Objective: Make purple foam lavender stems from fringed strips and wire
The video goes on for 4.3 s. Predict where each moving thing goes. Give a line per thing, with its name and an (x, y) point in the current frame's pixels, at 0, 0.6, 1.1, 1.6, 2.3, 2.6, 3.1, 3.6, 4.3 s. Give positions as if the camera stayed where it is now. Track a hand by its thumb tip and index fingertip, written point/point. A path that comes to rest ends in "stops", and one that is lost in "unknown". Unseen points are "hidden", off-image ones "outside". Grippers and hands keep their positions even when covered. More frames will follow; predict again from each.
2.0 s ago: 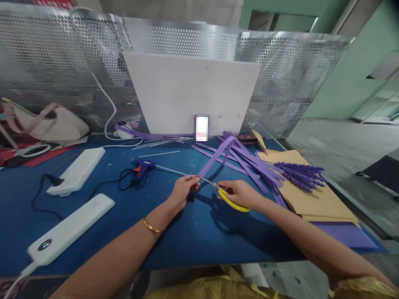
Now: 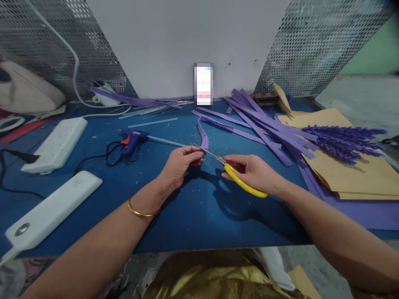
yellow and red handled scissors: (231, 169) (232, 168) (231, 168) (231, 169) (239, 168) (241, 165) (242, 159) (237, 165) (235, 166)
fringed purple foam strip: (203, 134) (195, 131) (195, 130) (195, 132) (198, 128) (210, 126) (206, 143) stops
left hand: (207, 153)/(205, 154) (203, 151)/(202, 151) (205, 151)/(202, 151) (206, 151)/(203, 150) (198, 148)/(201, 134) (205, 147)/(207, 153) (198, 139)/(202, 144) (199, 143)/(203, 150) (200, 142)/(202, 147)
right hand: (222, 174)/(221, 168) (222, 175)/(222, 163) (222, 176)/(221, 166) (222, 177)/(221, 172) (233, 166)/(221, 172) (245, 156)/(221, 174) (231, 172)/(228, 151) (227, 177)/(224, 157) (226, 178)/(224, 158)

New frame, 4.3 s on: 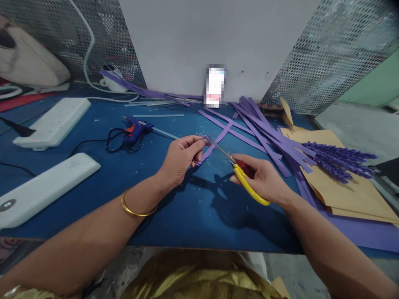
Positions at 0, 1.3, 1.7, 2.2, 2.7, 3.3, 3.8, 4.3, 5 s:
yellow and red handled scissors: (239, 169) (235, 172) (235, 172) (234, 173) (234, 172) (234, 171) (237, 167) (248, 153) (252, 160)
right hand: (229, 179)/(227, 160) (225, 179)/(224, 162) (224, 180)/(224, 163) (224, 179)/(224, 165) (224, 179)/(224, 167) (224, 179)/(225, 170) (228, 175)/(225, 170) (246, 156)/(254, 148) (247, 163)/(254, 151)

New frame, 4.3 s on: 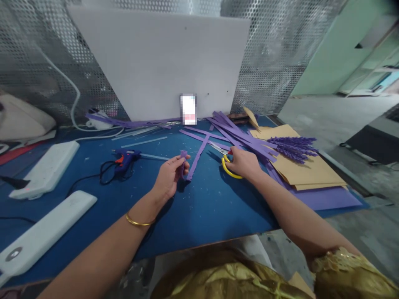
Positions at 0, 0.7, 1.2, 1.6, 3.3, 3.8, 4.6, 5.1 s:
fringed purple foam strip: (199, 154) (194, 163) (167, 167) (169, 174) (180, 183) (183, 183) (185, 184) (188, 190)
thin wire stem: hidden hidden hidden hidden hidden hidden (218, 116) (200, 125)
left hand: (188, 158)/(189, 158) (189, 158)/(188, 157) (150, 152)/(150, 150) (150, 159)/(153, 158) (166, 164)/(163, 161) (165, 164)/(164, 161) (157, 165)/(160, 162) (163, 159)/(168, 161)
right hand: (225, 161)/(231, 153) (226, 166)/(231, 156) (195, 160)/(198, 162) (187, 148)/(193, 149) (202, 125)/(204, 121) unknown

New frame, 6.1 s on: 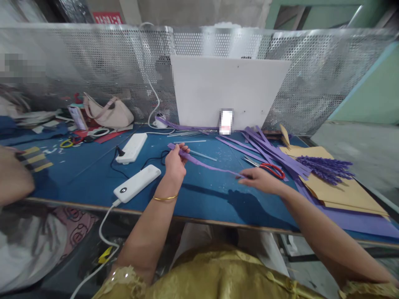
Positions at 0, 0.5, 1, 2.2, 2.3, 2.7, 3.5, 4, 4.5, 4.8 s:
fringed purple foam strip: (206, 166) (229, 139) (235, 140) (251, 136) stops
small bunch of thin purple strips: (183, 127) (183, 127) (183, 127) hidden hidden (182, 127) (183, 113) (190, 112) (197, 111) (203, 145)
left hand: (178, 144)/(184, 144) (203, 144)/(204, 146) (214, 152)/(215, 153) (220, 169)/(221, 170) (219, 169)/(220, 170) (220, 169)/(219, 171) (219, 167)/(218, 169) (220, 164)/(219, 165) (216, 160)/(216, 160) (215, 157)/(215, 152)
right hand: (238, 182)/(236, 182) (253, 138)/(253, 141) (261, 136)/(259, 137) unknown

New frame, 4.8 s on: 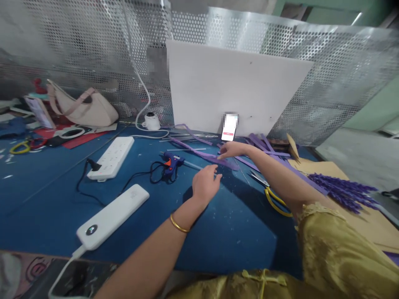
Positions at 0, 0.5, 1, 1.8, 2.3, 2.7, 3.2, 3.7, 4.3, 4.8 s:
fringed purple foam strip: (272, 153) (272, 153) (273, 152) (249, 298) hidden hidden hidden hidden hidden hidden
blue hot glue gun: (173, 161) (173, 161) (173, 161) (173, 161) (171, 163) (169, 156) (189, 144) (242, 151) (321, 145) outside
left hand: (219, 175)/(218, 168) (217, 175)/(216, 169) (217, 175)/(218, 170) (209, 198)/(212, 196) outside outside (191, 297)/(191, 292) (241, 197)/(227, 185) (231, 205)/(225, 207) (247, 229)/(247, 228)
right hand: (216, 151)/(219, 151) (205, 142)/(206, 139) (236, 151)/(236, 147) (221, 225)/(217, 219) (168, 169)/(177, 177) (167, 164)/(171, 162) (184, 155)/(184, 154) (260, 174)/(249, 169) (359, 169)/(329, 162) outside

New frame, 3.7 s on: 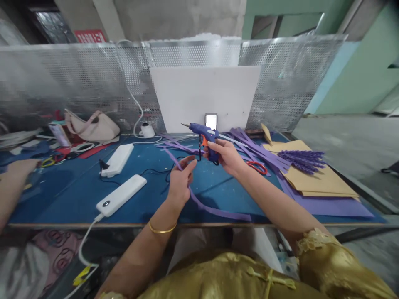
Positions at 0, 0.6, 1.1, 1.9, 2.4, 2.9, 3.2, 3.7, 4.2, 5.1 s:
fringed purple foam strip: (201, 205) (216, 191) (209, 200) (227, 216) (220, 159) (211, 167) (211, 177) (224, 161) (221, 168) (204, 175)
blue hot glue gun: (206, 136) (251, 122) (302, 115) (337, 113) (247, 136) (237, 151) (236, 153) (245, 145) (239, 150) (233, 159)
left hand: (199, 161)/(195, 160) (202, 175)/(199, 178) (208, 183)/(210, 185) (214, 222)/(213, 228) (208, 148)/(208, 156) (219, 160)/(221, 169) (227, 168)/(227, 178) (217, 163)/(216, 163) (221, 178)/(220, 178) (222, 167)/(220, 165)
right hand: (206, 143)/(206, 145) (257, 129)/(247, 130) (280, 131)/(284, 129) (332, 118)/(322, 120) (239, 139)/(241, 143) (226, 155)/(230, 156) (223, 159)/(227, 160) (233, 150)/(238, 149) (228, 154)/(233, 154) (221, 164)/(225, 163)

